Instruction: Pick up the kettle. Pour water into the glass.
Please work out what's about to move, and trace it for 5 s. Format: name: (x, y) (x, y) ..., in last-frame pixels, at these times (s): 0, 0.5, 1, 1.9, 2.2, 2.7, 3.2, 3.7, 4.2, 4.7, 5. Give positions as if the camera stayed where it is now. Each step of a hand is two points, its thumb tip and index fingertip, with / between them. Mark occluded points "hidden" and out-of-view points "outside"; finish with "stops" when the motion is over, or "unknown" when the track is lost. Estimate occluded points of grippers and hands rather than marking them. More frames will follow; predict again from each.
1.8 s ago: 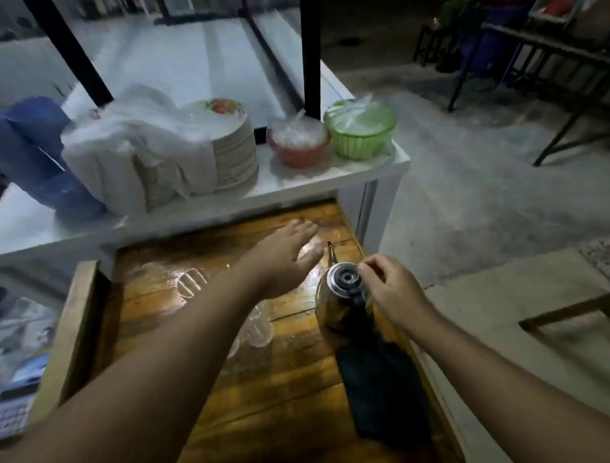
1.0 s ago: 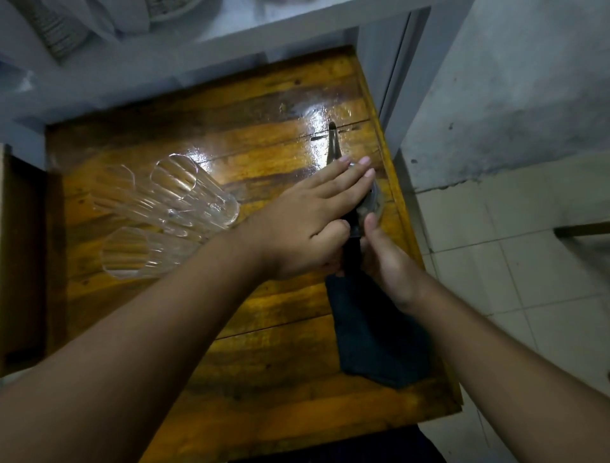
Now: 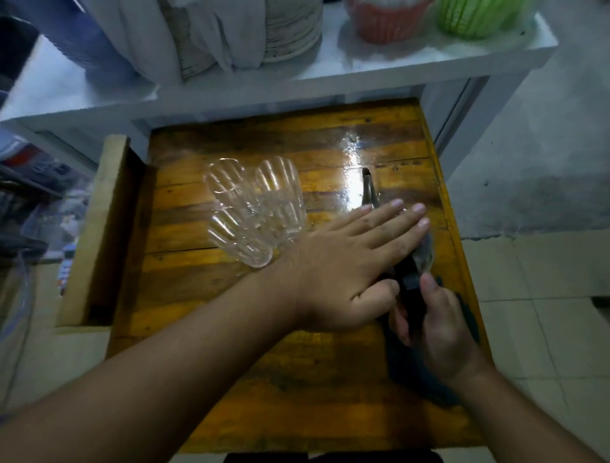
stainless steel kettle with black handle: (405, 263) (263, 379) (200, 382) (198, 366) (193, 367) (195, 361) (192, 355) (192, 349) (187, 353) (182, 356) (178, 359)
left hand: (397, 272)/(423, 212) (236, 408)/(274, 304) (186, 356)/(228, 283) (191, 346)/(223, 263) (191, 345)/(224, 257) (188, 341)/(227, 248) (194, 335)/(228, 241) (192, 332)/(226, 236) stops
right hand: (425, 268)/(399, 327) (263, 382)/(268, 452) (204, 355)/(217, 423) (219, 319)/(214, 405) (212, 315)/(211, 403) (212, 304)/(214, 395) (211, 296)/(210, 392) (207, 288)/(213, 384) (202, 289)/(210, 386) (197, 289)/(205, 389) (193, 290)/(202, 388)

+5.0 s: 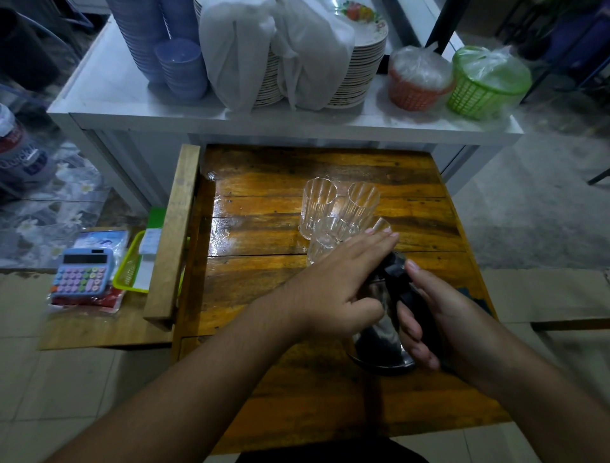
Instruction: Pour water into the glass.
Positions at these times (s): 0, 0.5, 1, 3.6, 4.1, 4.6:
stainless steel kettle with black handle: (381, 318) (381, 318) (381, 316) (369, 245) (369, 240) (369, 239)
left hand: (378, 301)/(393, 231) (376, 300)/(391, 229) (383, 306)/(402, 238) unknown
right hand: (401, 263)/(410, 337) (401, 263)/(409, 337) (403, 278)/(403, 354) (380, 179)/(379, 233) (378, 174)/(377, 223) (378, 171)/(379, 218)

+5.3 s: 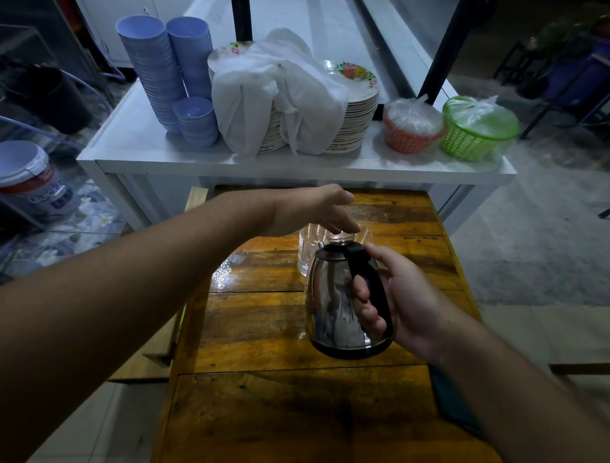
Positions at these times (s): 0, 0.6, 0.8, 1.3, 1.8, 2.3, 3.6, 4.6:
stainless steel kettle with black handle: (345, 299) (348, 295) (350, 294) (349, 280) (419, 309) (438, 338) (442, 349) (449, 345)
left hand: (351, 196)/(360, 231) (357, 182)/(368, 224) (358, 178)/(373, 222) (368, 168)/(380, 217) (436, 200)/(428, 242) (442, 230)/(431, 267) (437, 229)/(428, 264) (445, 222)/(431, 259)
right hand: (364, 242)/(361, 298) (378, 247)/(376, 311) (383, 246)/(382, 311) (391, 245)/(384, 309) (458, 268)/(462, 338) (452, 289)/(469, 354) (441, 276)/(458, 336) (452, 267)/(467, 327)

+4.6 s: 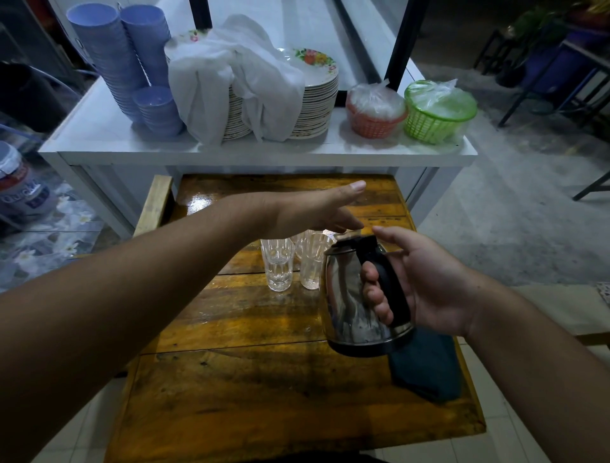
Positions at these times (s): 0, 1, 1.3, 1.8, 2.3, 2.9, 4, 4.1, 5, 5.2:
stainless steel kettle with black handle: (363, 297) (354, 300) (352, 306) (359, 287) (357, 250) (345, 240) (353, 238) (355, 239) (355, 234) (354, 234)
left hand: (359, 184)/(364, 226) (355, 192)/(356, 233) (359, 188)/(358, 238) (376, 155)/(375, 222) (362, 129)/(368, 188) (344, 125)/(351, 182) (343, 133)/(354, 183) (343, 134)/(355, 183) (341, 133)/(350, 182) (340, 131)/(349, 182)
right hand: (370, 227)/(375, 278) (363, 239)/(363, 291) (368, 252)/(368, 315) (395, 243)/(389, 311) (379, 196)/(383, 248) (357, 177)/(358, 211) (351, 175)/(358, 204) (351, 176)/(360, 204) (348, 173)/(363, 196) (346, 171)/(361, 194)

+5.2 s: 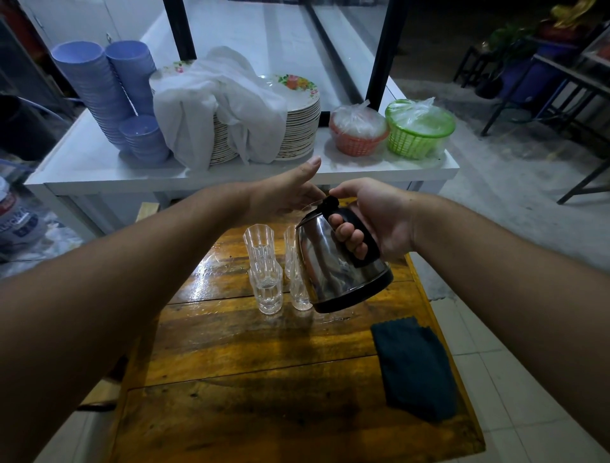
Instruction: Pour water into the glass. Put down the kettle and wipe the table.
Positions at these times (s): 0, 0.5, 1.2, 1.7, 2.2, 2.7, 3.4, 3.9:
stainless steel kettle with black handle: (337, 258) (340, 259) (358, 268) (385, 287) (389, 281) stops
dark teal cloth: (415, 369) (415, 369) (415, 369) (415, 369) (415, 369) (415, 369) (373, 351) (353, 347)
left hand: (317, 160)/(330, 206) (315, 156)/(330, 204) (347, 164)/(364, 212) (418, 246)/(409, 247) (416, 268)/(408, 253) (408, 278)/(403, 257) (327, 379)/(303, 347) (271, 378)/(245, 346)
right hand: (325, 198)/(339, 221) (329, 198)/(342, 226) (387, 228)/(396, 285) (409, 263)/(392, 301) (400, 274)/(377, 291) (422, 308)/(417, 318) (347, 362)/(351, 333) (331, 353)/(340, 325)

